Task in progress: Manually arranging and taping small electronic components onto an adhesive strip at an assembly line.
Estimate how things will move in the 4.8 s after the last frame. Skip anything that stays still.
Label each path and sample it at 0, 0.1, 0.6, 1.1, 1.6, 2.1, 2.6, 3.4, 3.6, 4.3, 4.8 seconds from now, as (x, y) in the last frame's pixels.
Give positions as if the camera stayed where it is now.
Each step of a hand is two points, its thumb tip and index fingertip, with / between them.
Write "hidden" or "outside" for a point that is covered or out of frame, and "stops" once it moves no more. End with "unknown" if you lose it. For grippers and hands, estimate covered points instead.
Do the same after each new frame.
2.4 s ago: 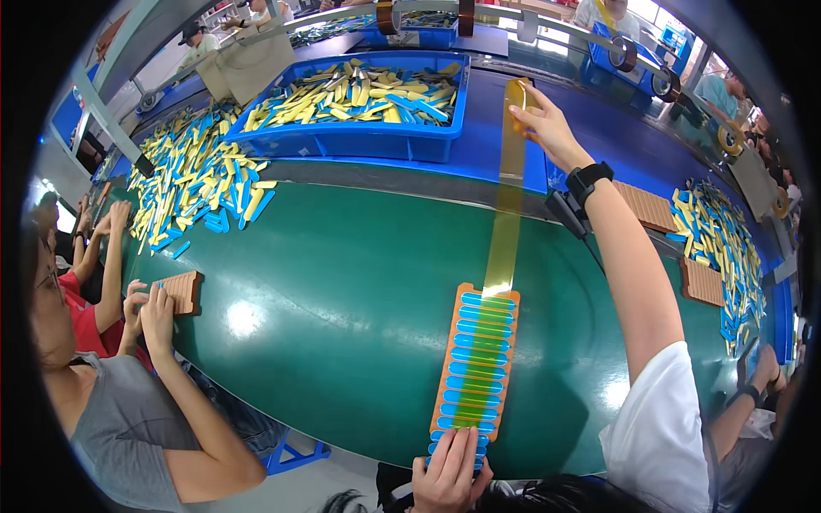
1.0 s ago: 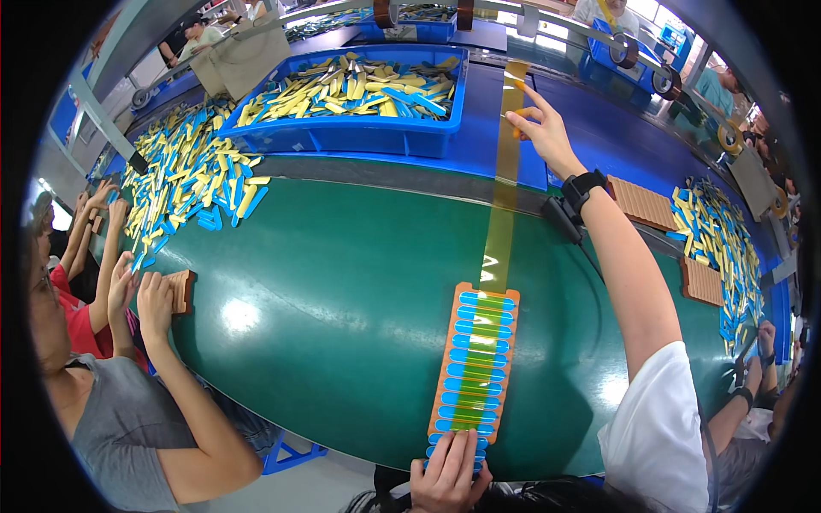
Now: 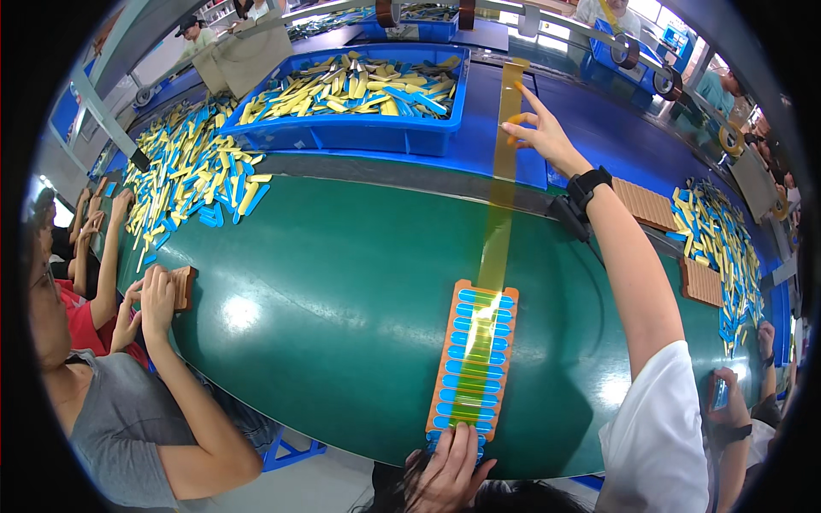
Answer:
amber tape strip with blue components: (485, 314) (486, 313) (487, 312) (488, 309) (486, 310) (485, 308) (488, 297) (518, 336) (667, 414) hidden (700, 315)
orange grooved tray: (473, 360) (473, 360) (473, 360) (473, 360) (473, 360) (473, 360) (473, 360) (473, 360) (471, 353) (350, 223) (362, 221)
left hand: (486, 463)/(471, 431) (488, 464)/(472, 431) (494, 466)/(471, 426) (490, 456)/(472, 414) (497, 443)/(475, 396) (493, 420)/(474, 370) (504, 363)/(491, 312) (445, 309)/(422, 265) (505, 347)/(479, 272) (351, 185)/(317, 174) (653, 357)/(706, 336)

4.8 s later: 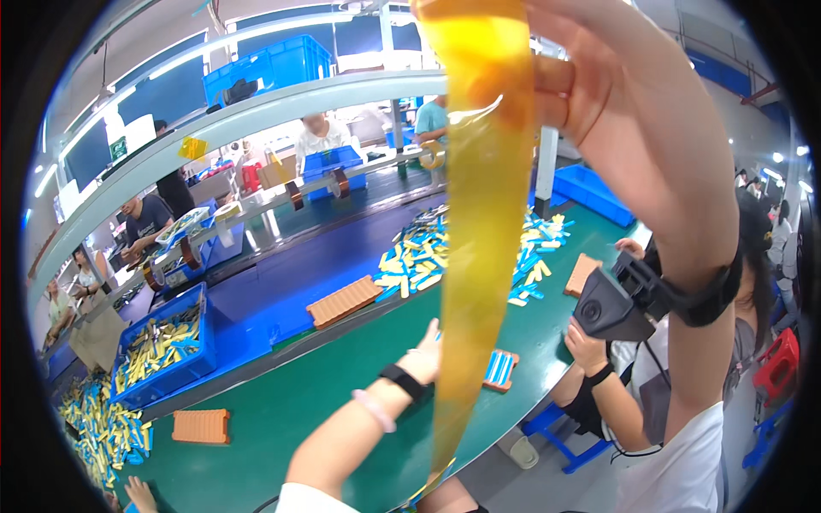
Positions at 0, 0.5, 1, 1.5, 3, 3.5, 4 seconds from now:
amber tape strip with blue components: (472, 308) (400, 322) (331, 374) (262, 448) (317, 436) stops
orange grooved tray: (485, 367) (424, 397) (317, 460) stops
left hand: (431, 381)/(459, 326) (390, 370)/(433, 359) (327, 467)/(347, 463) outside outside/(352, 508) stops
right hand: (588, 323)/(575, 312) (625, 266)/(605, 254) (526, 149)/(478, 139) (167, 256)/(163, 253) (287, 324)/(289, 312) (290, 328)/(294, 316) (293, 331)/(296, 319)

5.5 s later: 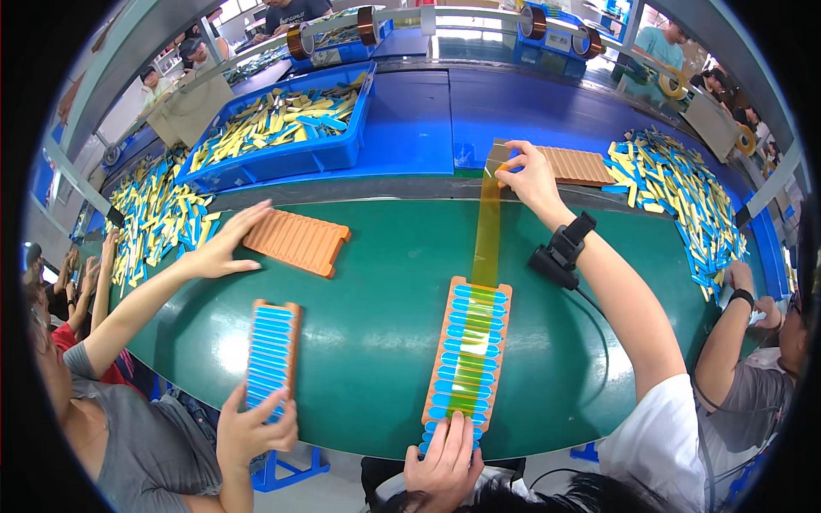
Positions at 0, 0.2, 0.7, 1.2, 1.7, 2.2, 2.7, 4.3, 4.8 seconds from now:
left hand: (474, 451)/(465, 419) (472, 452)/(463, 416) (494, 449)/(465, 407) (485, 436)/(465, 390) (482, 416)/(468, 367) (485, 393)/(470, 343) (486, 384)/(475, 333) (485, 348)/(476, 301) (487, 337)/(483, 292)
right hand: (500, 172)/(508, 146) (499, 172)/(509, 146) (497, 172)/(508, 146) (495, 172)/(503, 146) (499, 172)/(506, 144) (499, 170)/(508, 141) (507, 150)/(516, 122) (510, 163)/(515, 136) (511, 134)/(520, 111)

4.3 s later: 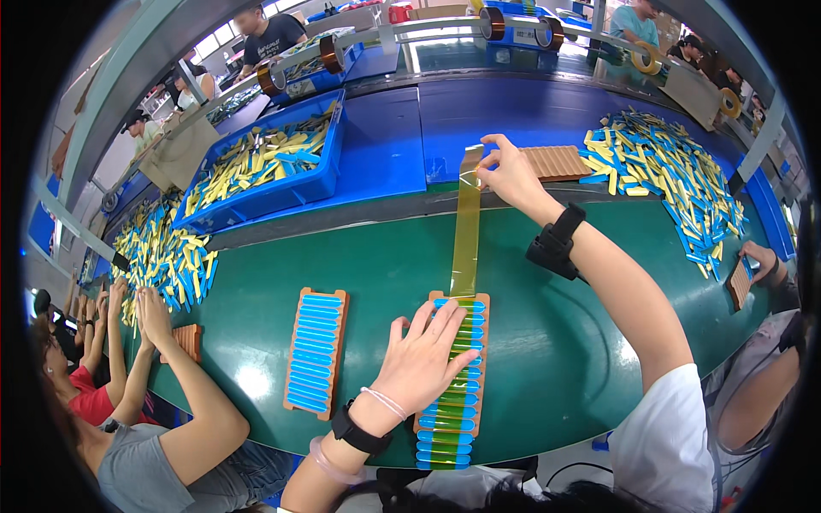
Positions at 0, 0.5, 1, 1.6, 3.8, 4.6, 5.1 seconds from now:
amber tape strip with blue components: (459, 323) (461, 324) (520, 382) (625, 491) (410, 371) stops
orange grooved tray: (453, 364) (453, 364) (447, 364) (570, 289) (609, 266) stops
left hand: (473, 356)/(459, 311) (473, 345)/(465, 302) (406, 385)/(455, 352) (558, 323)/(577, 277) (427, 469)/(414, 443) (424, 471)/(413, 433) (424, 469)/(413, 433)
right hand: (483, 169)/(486, 141) (474, 142)/(482, 117) (626, 38)/outside (805, 256)/(778, 131) (403, 231)/(408, 234) (410, 251)/(414, 251) (411, 253)/(414, 252)

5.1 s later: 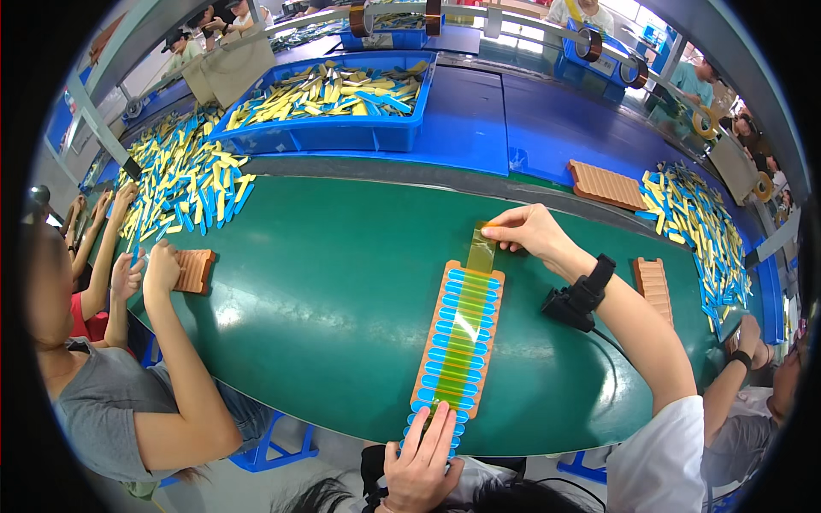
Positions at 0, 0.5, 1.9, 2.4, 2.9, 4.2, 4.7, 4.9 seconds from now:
amber tape strip with blue components: (462, 344) (461, 342) (461, 343) (462, 340) (462, 340) (456, 352) (460, 344) (494, 381)
left hand: (448, 455)/(452, 415) (447, 455)/(452, 414) (480, 452)/(450, 402) (471, 425)/(453, 376) (468, 407)/(454, 358) (485, 317)/(477, 279) (433, 278)/(433, 233) (427, 309)/(413, 255)
right hand: (486, 231)/(485, 231) (484, 232)/(483, 231) (485, 237)/(487, 237) (483, 238)/(487, 239) (486, 233)/(486, 237) (484, 236)/(485, 243) (498, 234)/(490, 234) (577, 224)/(554, 218)

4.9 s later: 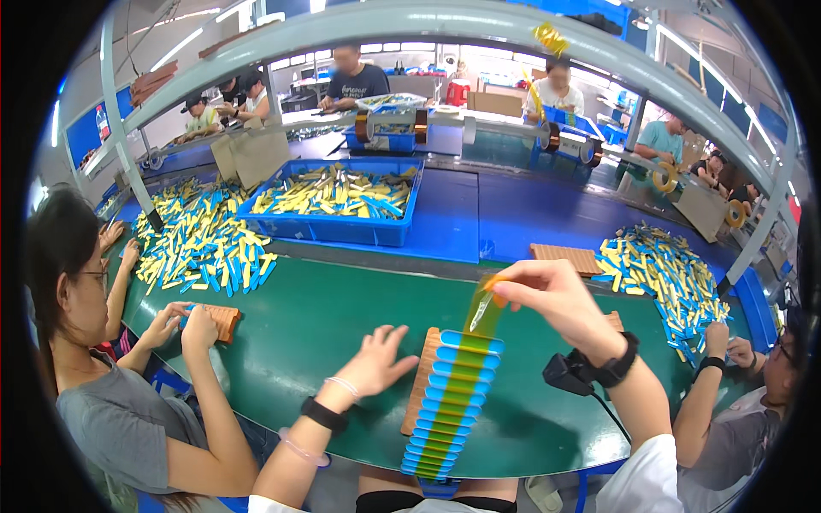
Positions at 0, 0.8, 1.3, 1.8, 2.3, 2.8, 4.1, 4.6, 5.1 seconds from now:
amber tape strip with blue components: (457, 391) (519, 458) (482, 415) (481, 402) (479, 389) (453, 453) (475, 462) (474, 465) (468, 469)
black utility knife: hidden (604, 9) (604, 9) (604, 9) (577, 18) (570, 391) (504, 471) (502, 473) (511, 467)
left hand: (415, 365)/(405, 325) (528, 440)/(537, 389) (485, 431)/(493, 403) (480, 429)/(487, 406) (478, 431)/(489, 394) (457, 443)/(464, 409) (464, 465)/(482, 428) stops
right hand: (500, 287)/(490, 286) (579, 369)/(556, 349) (489, 378)/(485, 372) (550, 173)/(552, 151) (579, 23)/(578, 21) (581, 404)/(570, 394) (526, 484)/(509, 459) (523, 490)/(509, 461) (534, 481)/(520, 456)

